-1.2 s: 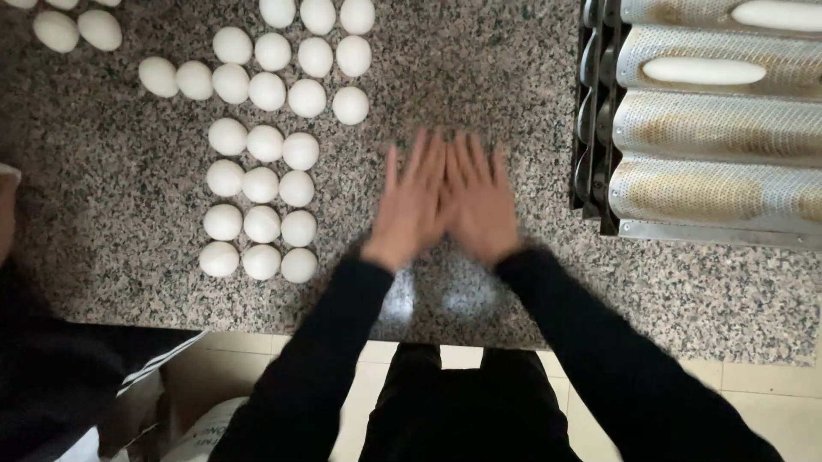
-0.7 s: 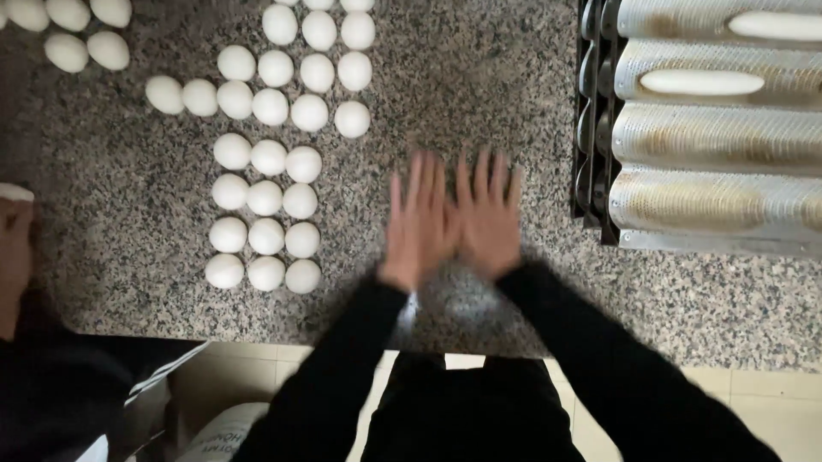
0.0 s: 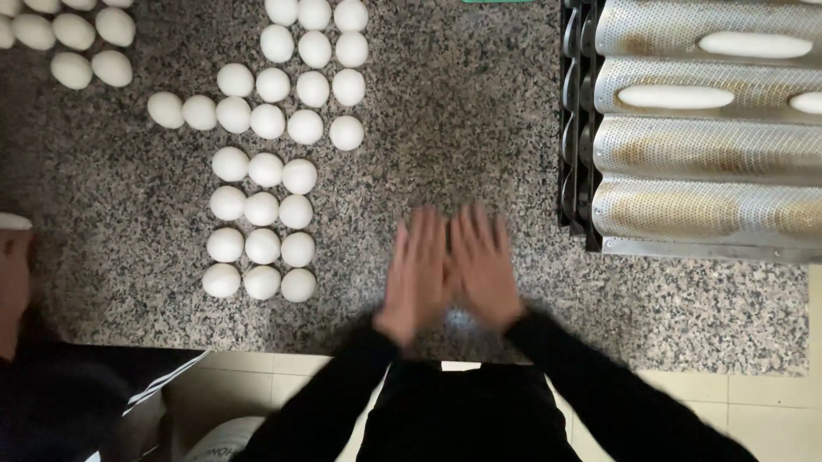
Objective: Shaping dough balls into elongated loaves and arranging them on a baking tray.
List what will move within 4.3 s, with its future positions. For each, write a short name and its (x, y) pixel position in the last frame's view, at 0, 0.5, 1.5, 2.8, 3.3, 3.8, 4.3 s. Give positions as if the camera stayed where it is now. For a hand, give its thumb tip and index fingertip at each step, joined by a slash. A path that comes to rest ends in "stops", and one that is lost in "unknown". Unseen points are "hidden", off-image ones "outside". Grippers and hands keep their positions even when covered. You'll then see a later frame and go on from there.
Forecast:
elongated white dough loaf: (452, 252) (461, 287) hidden (645, 320) outside outside outside
left hand: (459, 264)/(442, 217) (468, 331)/(459, 285) (462, 237)/(451, 189) (627, 352)/(651, 307) outside outside outside
right hand: (443, 255)/(449, 212) (452, 323)/(456, 282) (448, 226)/(464, 187) (655, 338)/(644, 304) outside outside outside

